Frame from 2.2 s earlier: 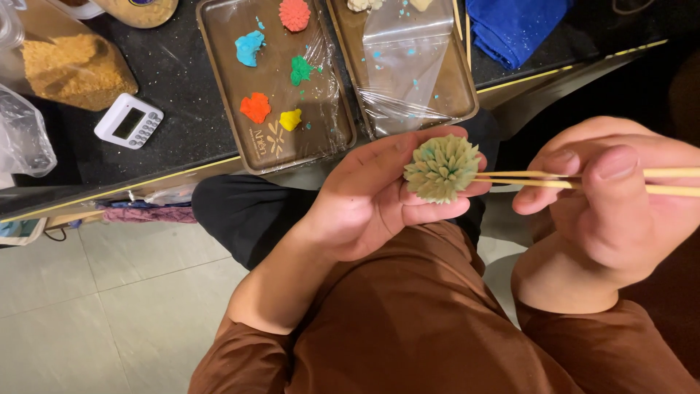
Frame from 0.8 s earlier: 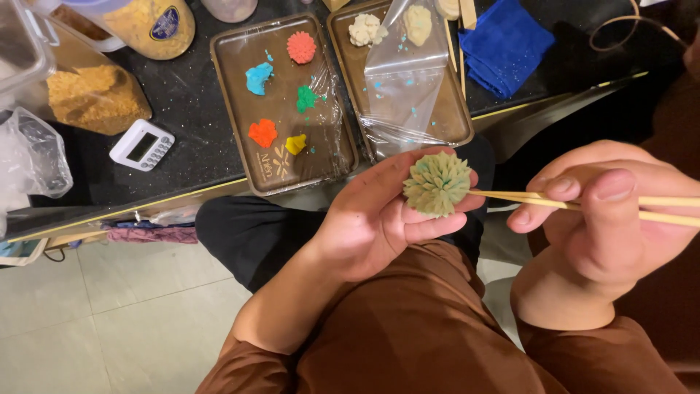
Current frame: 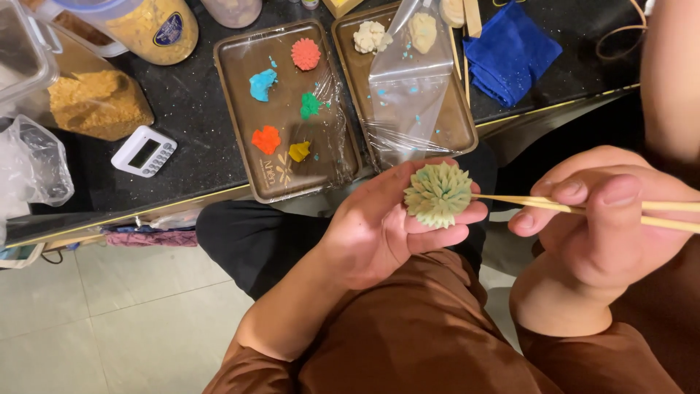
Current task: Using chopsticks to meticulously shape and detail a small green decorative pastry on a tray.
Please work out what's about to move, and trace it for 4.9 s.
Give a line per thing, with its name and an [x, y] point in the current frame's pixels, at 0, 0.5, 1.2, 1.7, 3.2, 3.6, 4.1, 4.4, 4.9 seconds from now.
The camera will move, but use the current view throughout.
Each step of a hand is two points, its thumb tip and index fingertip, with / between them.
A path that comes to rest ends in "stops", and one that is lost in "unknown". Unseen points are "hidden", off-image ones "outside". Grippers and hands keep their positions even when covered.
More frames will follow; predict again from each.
green flower-shaped pastry: [437, 195] [435, 192] [386, 166] [378, 154] [435, 190] [433, 188] [427, 186] [428, 187] [454, 230]
pair of wooden chopsticks: [599, 208] [617, 201] [543, 129] [529, 139] [568, 222] [570, 223] [577, 223] [575, 221] [563, 221]
left hand: [405, 167]/[452, 167] [403, 168]/[451, 170] [360, 155]/[395, 147] [350, 149]/[387, 144] [399, 186]/[442, 157] [401, 185]/[441, 155] [389, 187]/[434, 152] [394, 193]/[435, 154] [417, 225]/[470, 194]
right hand: [613, 179]/[566, 197] [653, 171]/[578, 193] [544, 103]/[532, 107] [524, 113]/[519, 113] [589, 208]/[549, 197] [577, 209]/[544, 196] [607, 210]/[563, 203] [593, 208]/[552, 207] [479, 176]/[481, 187]

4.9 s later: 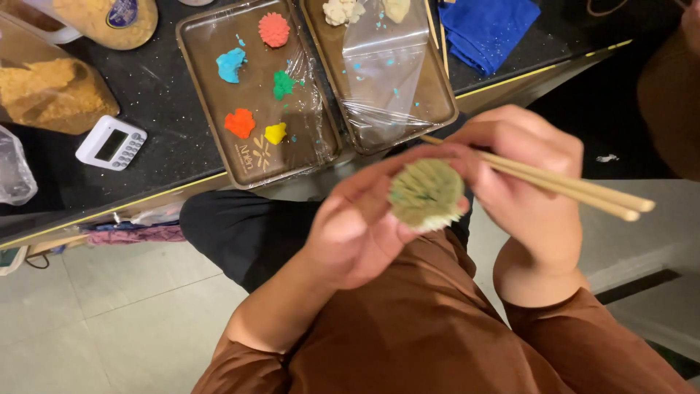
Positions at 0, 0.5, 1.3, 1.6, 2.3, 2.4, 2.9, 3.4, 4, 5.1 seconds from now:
green flower-shaped pastry: [425, 194] [458, 218] [446, 209] [445, 198] [360, 158] [352, 153] [360, 145] [393, 133] [412, 147] [415, 156]
pair of wooden chopsticks: [536, 176] [499, 176] [488, 167] [478, 156] [484, 93] [477, 87] [460, 96] [562, 117] [565, 151] [565, 154]
left hand: [386, 190]/[441, 156] [422, 197]/[479, 181] [410, 193]/[449, 176] [409, 183]/[443, 165] [333, 154]/[373, 132] [331, 150]/[364, 131] [336, 140]/[373, 129] [358, 136]/[401, 113] [374, 150]/[413, 114] [377, 156]/[416, 121]
right hand: [450, 136]/[453, 148] [422, 179]/[417, 177] [433, 185]/[419, 189] [414, 199]/[413, 175] [426, 97]/[436, 125] [426, 90]/[435, 116] [426, 99]/[431, 115] [541, 91]/[530, 98] [569, 125]/[531, 156] [553, 141]/[521, 134]

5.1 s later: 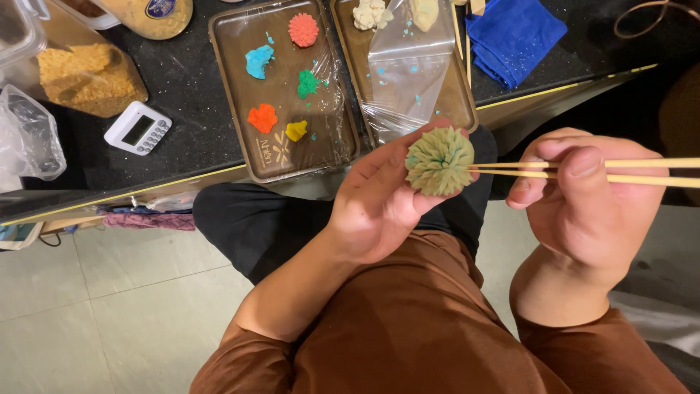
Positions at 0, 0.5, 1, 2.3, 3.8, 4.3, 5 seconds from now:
green flower-shaped pastry: [440, 162] [444, 171] [442, 172] [425, 153] [441, 141] [446, 149] [443, 157]
pair of wooden chopsticks: [591, 171] [598, 186] [597, 190] [636, 102] [644, 135] [609, 196] [599, 198]
left hand: [404, 159]/[442, 129] [407, 166]/[426, 188] [405, 166]/[445, 146] [390, 145]/[423, 117] [400, 124]/[439, 110] [406, 131]/[446, 115] [404, 135]/[441, 123]
right hand: [580, 157]/[547, 148] [594, 157]/[552, 164] [588, 159]/[561, 172] [641, 69]/[612, 72] [699, 123]/[649, 110] [654, 183]/[598, 164] [625, 185]/[582, 172]

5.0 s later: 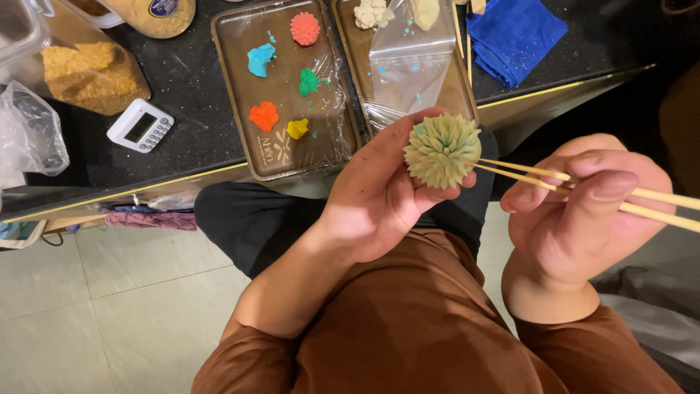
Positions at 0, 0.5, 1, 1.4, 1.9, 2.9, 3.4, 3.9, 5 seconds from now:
green flower-shaped pastry: [442, 151] [445, 155] [441, 151] [442, 156] [442, 159] [433, 155] [426, 136] [422, 131] [445, 175]
pair of wooden chopsticks: [597, 189] [600, 197] [598, 196] [594, 191] [588, 188] [576, 191] [564, 164] [560, 165] [486, 134]
left hand: [403, 129]/[440, 117] [406, 132]/[445, 121] [401, 132]/[442, 117] [403, 135]/[444, 122] [401, 136]/[445, 124] [397, 134]/[436, 122] [394, 122]/[423, 110] [390, 120]/[418, 106] [415, 156]/[452, 146]
right hand: [623, 175]/[581, 164] [633, 183]/[591, 171] [628, 180]/[581, 178] [618, 176]/[574, 170] [602, 169]/[561, 167] [584, 163]/[539, 173] [553, 131]/[514, 150] [547, 126]/[504, 147] [434, 119]/[429, 126]

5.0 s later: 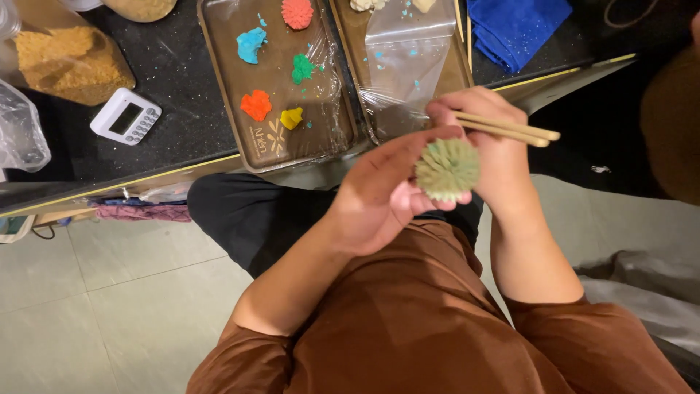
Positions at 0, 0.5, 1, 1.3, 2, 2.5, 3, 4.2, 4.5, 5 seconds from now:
green flower-shaped pastry: [447, 169] [473, 200] [463, 218] [392, 146] [391, 132] [406, 133] [427, 132] [436, 142] stops
pair of wooden chopsticks: [490, 125] [472, 143] [471, 139] [511, 91] [551, 92] [562, 90] [601, 124] [590, 177] [587, 178] [583, 185]
left hand: [416, 149]/[455, 138] [455, 166]/[486, 153] [448, 185]/[468, 145] [367, 130]/[396, 114] [367, 121]/[389, 121] [378, 119]/[407, 121] [396, 106]/[434, 115] [404, 111]/[437, 115] [403, 108]/[442, 115] [403, 107]/[446, 130]
right hand: [436, 108]/[430, 116] [410, 139]/[413, 141] [420, 123]/[420, 127] [466, 87]/[461, 91] [551, 61]/[540, 65] [565, 54]/[544, 57] [597, 81]/[566, 87] [587, 151]/[554, 145] [580, 155]/[553, 148] [580, 161]/[550, 160]

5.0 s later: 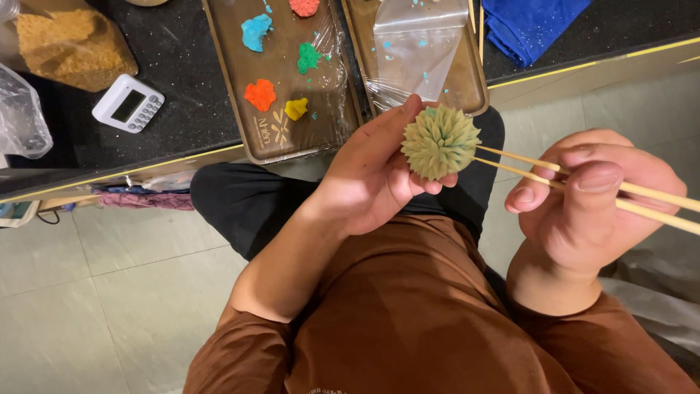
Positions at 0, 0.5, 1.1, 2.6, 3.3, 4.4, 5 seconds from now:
green flower-shaped pastry: [441, 142] [435, 141] [434, 141] [436, 148] [438, 158] [435, 147] [433, 142]
left hand: [410, 100]/[454, 125] [405, 102]/[446, 118] [403, 106]/[440, 115] [407, 110]/[446, 122] [408, 119]/[445, 127] [403, 113]/[436, 120] [400, 111]/[431, 115]
right hand: [594, 163]/[561, 160] [606, 169]/[576, 159] [590, 151]/[553, 168] [580, 155]/[525, 188] [600, 161]/[543, 189] [598, 151]/[555, 175] [604, 154]/[560, 174]

